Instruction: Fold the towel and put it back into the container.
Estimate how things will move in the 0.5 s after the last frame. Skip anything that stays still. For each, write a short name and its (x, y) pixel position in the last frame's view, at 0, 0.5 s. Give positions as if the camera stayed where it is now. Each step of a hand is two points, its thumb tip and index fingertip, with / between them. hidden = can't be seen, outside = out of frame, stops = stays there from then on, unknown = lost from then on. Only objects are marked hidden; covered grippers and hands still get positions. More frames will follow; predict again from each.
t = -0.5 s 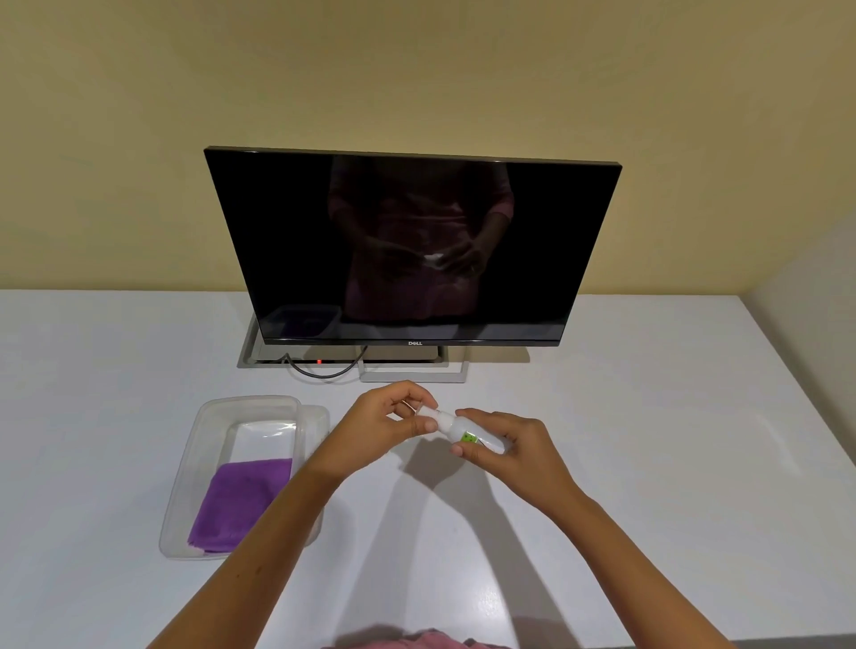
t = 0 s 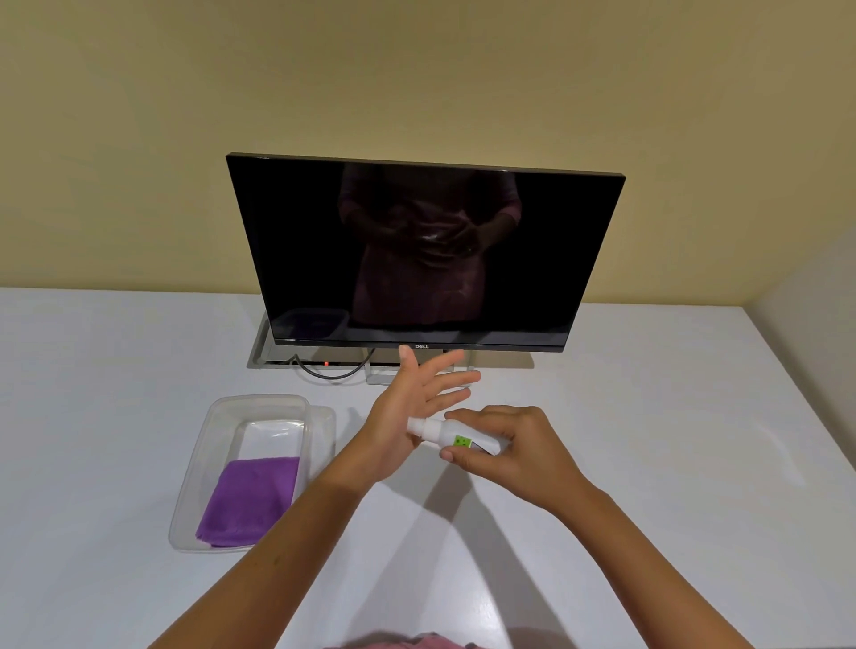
small white spray bottle: (457, 435) (435, 432)
left hand: (408, 344)/(466, 354) (383, 339)/(444, 335)
right hand: (445, 451)/(446, 430) (418, 442)/(408, 418)

